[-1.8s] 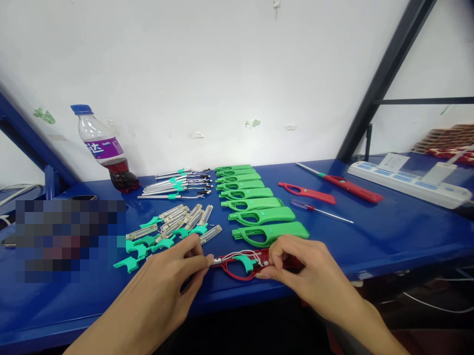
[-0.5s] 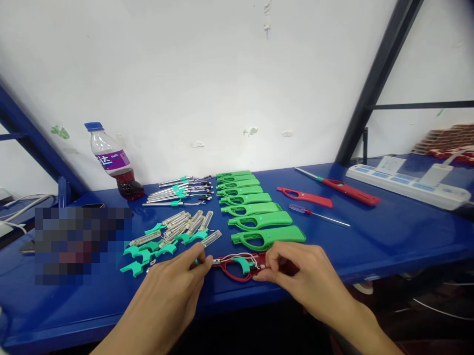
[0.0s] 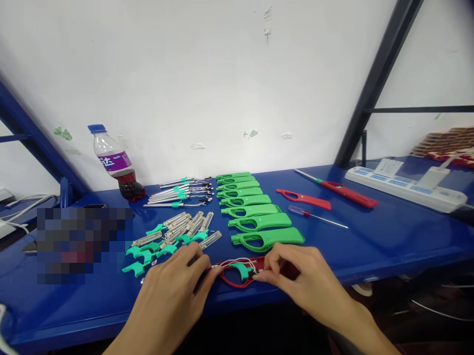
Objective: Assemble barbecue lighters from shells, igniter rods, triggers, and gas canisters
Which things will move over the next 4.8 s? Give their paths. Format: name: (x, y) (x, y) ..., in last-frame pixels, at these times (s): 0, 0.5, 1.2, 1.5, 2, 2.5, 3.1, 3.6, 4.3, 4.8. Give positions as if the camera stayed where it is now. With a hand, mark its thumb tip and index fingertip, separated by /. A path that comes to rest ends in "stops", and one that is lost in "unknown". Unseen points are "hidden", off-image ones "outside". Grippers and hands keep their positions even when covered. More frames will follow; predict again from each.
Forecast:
left hand: (215, 259)/(210, 274) (216, 266)/(242, 261) (215, 266)/(241, 261) (216, 267)/(241, 265) (219, 270)/(243, 259) (228, 266)/(237, 270) (222, 265)/(232, 268) (223, 268)/(235, 270) (226, 270)/(239, 274) (227, 270)/(240, 273)
right hand: (254, 273)/(276, 278) (257, 263)/(249, 254) (256, 253)/(254, 261) (250, 246)/(247, 251) (251, 249)/(247, 252) (249, 256)/(248, 260) (237, 286)/(239, 271) (238, 282)/(242, 274) (240, 279)/(257, 283) (240, 280)/(253, 276)

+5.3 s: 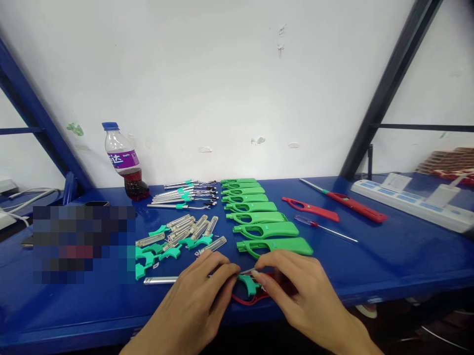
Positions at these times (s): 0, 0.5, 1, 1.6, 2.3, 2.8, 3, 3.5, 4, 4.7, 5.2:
clear gas canister: (217, 244) (217, 244) (223, 231) (251, 270) (259, 255) (260, 254) (262, 254) (268, 247) (269, 249) (267, 251) (262, 253)
small metal valve lever: hidden hidden hidden hidden hidden hidden (230, 240) (248, 239) (251, 240) (251, 243) (250, 252)
left hand: (233, 276)/(247, 274) (218, 246)/(227, 245) (223, 233)/(222, 234) (266, 276)/(266, 245) (195, 256)/(203, 256) (207, 246)/(210, 256) (229, 237)/(230, 247) (248, 239)/(252, 244) (251, 241)/(253, 248) (253, 238)/(253, 246) (262, 252)/(242, 242)
right hand: (257, 274)/(256, 275) (273, 259)/(271, 267) (275, 260)/(273, 266) (267, 276)/(266, 276) (271, 261)/(274, 266) (272, 259)/(275, 265) (275, 255)/(271, 257) (278, 254)/(265, 242) (279, 257)/(265, 245) (278, 258)/(264, 251) (281, 261)/(261, 257)

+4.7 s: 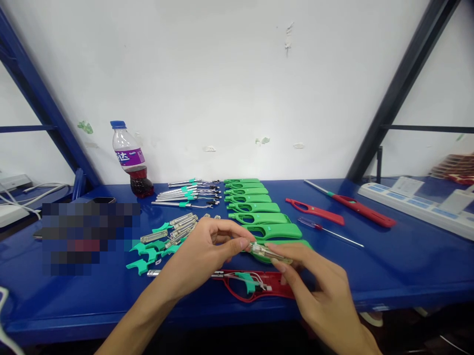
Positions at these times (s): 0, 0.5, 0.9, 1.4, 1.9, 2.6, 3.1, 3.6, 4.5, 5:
clear gas canister: (269, 252) (263, 254) (262, 260) (286, 244) (283, 246) (278, 256) (278, 255) (277, 255) (270, 256) (268, 256)
small metal valve lever: (253, 244) (251, 252) (253, 258) hidden hidden hidden hidden hidden hidden hidden
left hand: (255, 239)/(255, 247) (264, 253)/(243, 242) (266, 264)/(224, 251) (262, 271)/(263, 271) (256, 282)/(260, 287) (253, 255)/(261, 262) (255, 256)/(264, 266) (254, 255)/(263, 264) (249, 250)/(257, 261) (248, 250)/(256, 262)
right hand: (280, 260)/(266, 252) (283, 263)/(263, 258) (292, 268)/(263, 261) (290, 252)/(282, 242) (287, 253)/(277, 243) (290, 252)/(278, 250) (288, 252)/(275, 249) (288, 252)/(276, 250) (282, 257)/(267, 250) (281, 259)/(266, 251)

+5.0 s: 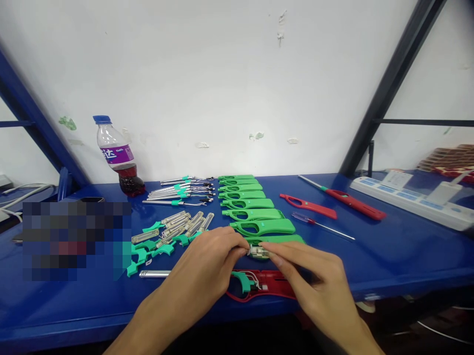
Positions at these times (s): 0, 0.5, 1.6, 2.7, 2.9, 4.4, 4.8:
clear gas canister: (261, 252) (263, 251) (265, 253) (266, 254) (266, 254) (280, 267) (281, 271)
left hand: (241, 248)/(249, 259) (242, 248)/(250, 253) (244, 248)/(248, 259) (244, 248)/(249, 261) (245, 249)/(250, 261) (227, 271)/(246, 267) (232, 277)/(245, 274)
right hand: (274, 255)/(259, 248) (277, 252)/(264, 247) (278, 252)/(264, 247) (279, 255)/(265, 252) (278, 254)/(265, 250) (278, 268)/(274, 265) (280, 271)/(274, 272)

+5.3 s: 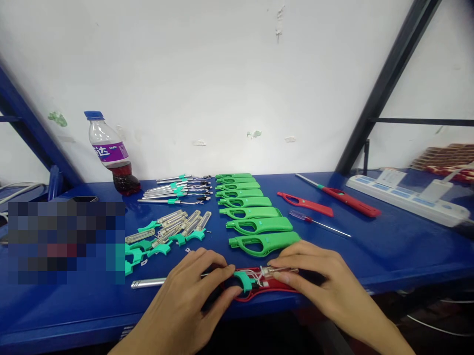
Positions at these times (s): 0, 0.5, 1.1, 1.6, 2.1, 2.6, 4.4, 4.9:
clear gas canister: (279, 270) (278, 271) (279, 273) (278, 273) (277, 274) (279, 274) (272, 280) (272, 280)
red lighter cover half: hidden hidden hidden hidden hidden hidden (305, 203) (288, 228)
left hand: (235, 280)/(242, 272) (235, 282)/(242, 273) (232, 281)/(241, 271) (233, 280)/(242, 272) (233, 280)/(242, 271) (233, 280)/(242, 272) (205, 269)/(223, 260) (191, 262)/(205, 240)
right hand: (276, 273)/(267, 269) (277, 271)/(265, 268) (276, 273)/(263, 270) (275, 274)/(264, 273) (276, 274)/(263, 273) (275, 277)/(264, 272) (315, 206)/(309, 204) unknown

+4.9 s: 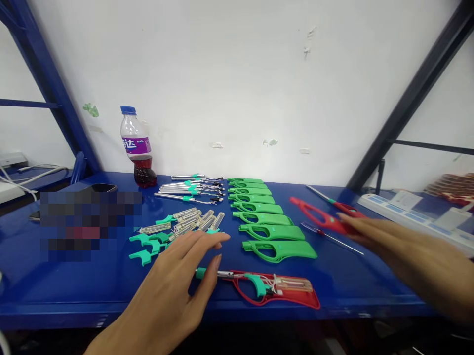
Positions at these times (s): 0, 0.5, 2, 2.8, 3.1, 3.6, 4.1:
red lighter cover half: (302, 239) (272, 288) (273, 285) (273, 279) (272, 281) (269, 288) (269, 287)
left hand: (212, 257)/(226, 238) (217, 264)/(242, 251) (224, 272)/(243, 278) (223, 270)/(245, 264) (222, 279)/(243, 262) (222, 277)/(243, 277) (228, 277)/(244, 272)

